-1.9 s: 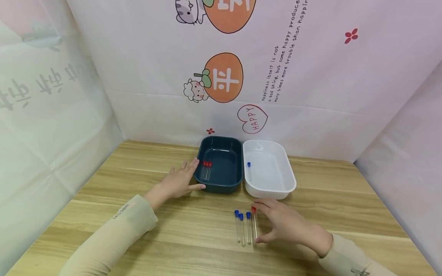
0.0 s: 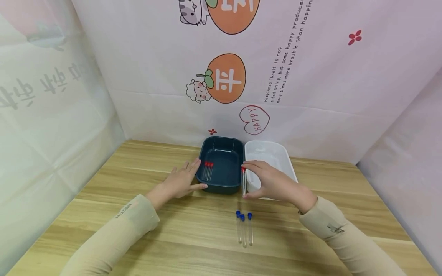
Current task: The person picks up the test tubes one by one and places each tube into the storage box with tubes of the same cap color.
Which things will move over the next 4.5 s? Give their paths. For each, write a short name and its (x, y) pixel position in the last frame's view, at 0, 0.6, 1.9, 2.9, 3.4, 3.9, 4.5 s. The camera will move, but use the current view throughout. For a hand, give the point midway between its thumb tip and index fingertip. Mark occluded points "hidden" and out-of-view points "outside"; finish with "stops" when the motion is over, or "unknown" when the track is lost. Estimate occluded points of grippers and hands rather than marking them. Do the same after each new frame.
red-capped test tube: (244, 182) (236, 177) (220, 169) (214, 171) stops
right hand: (248, 181) (240, 176) (223, 168) (218, 170) stops

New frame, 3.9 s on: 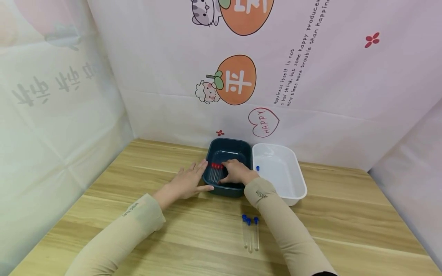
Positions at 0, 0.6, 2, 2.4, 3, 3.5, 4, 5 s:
right hand: (224, 173) (223, 172) (231, 161) (238, 166) (254, 179) (265, 199) (266, 223) (264, 229)

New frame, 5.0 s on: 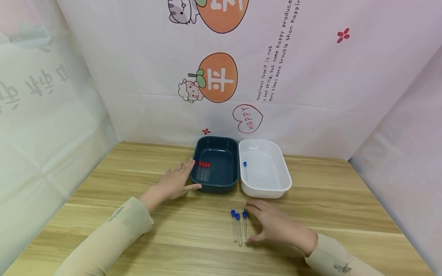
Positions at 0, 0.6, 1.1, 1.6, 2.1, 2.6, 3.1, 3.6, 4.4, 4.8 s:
blue-capped test tube: (246, 227) (246, 227) (244, 228) (244, 229) (247, 222) (253, 210) (260, 190) (261, 179) (257, 170) (256, 170)
right hand: (251, 223) (249, 224) (248, 225) (246, 226) (249, 219) (256, 207) (263, 188) (265, 178) (261, 169) (260, 169)

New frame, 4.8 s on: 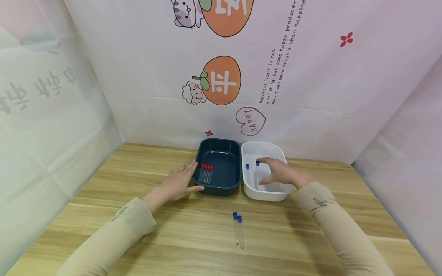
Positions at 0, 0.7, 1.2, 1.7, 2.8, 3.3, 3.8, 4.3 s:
right hand: (263, 172) (258, 173) (256, 174) (256, 175) (259, 163) (258, 159) (259, 162) (260, 180)

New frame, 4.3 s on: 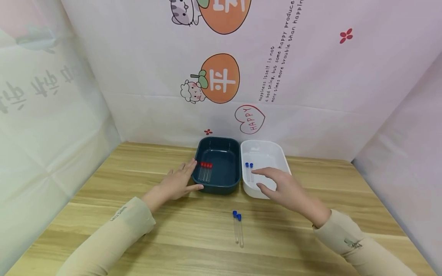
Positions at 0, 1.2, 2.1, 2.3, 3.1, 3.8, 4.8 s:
blue-capped test tube: (241, 230) (241, 230) (240, 230) (240, 230) (243, 222) (246, 202) (259, 169)
right hand: (259, 178) (248, 225) (242, 228) (242, 227) (246, 218) (250, 200) (264, 168)

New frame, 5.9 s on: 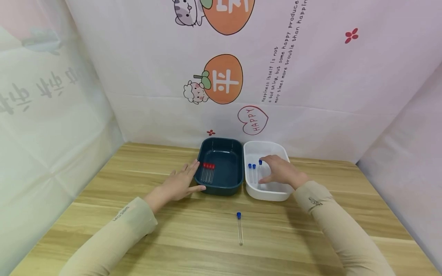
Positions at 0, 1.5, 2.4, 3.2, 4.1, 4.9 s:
right hand: (264, 171) (264, 174) (266, 166) (263, 171) (253, 205) (244, 225)

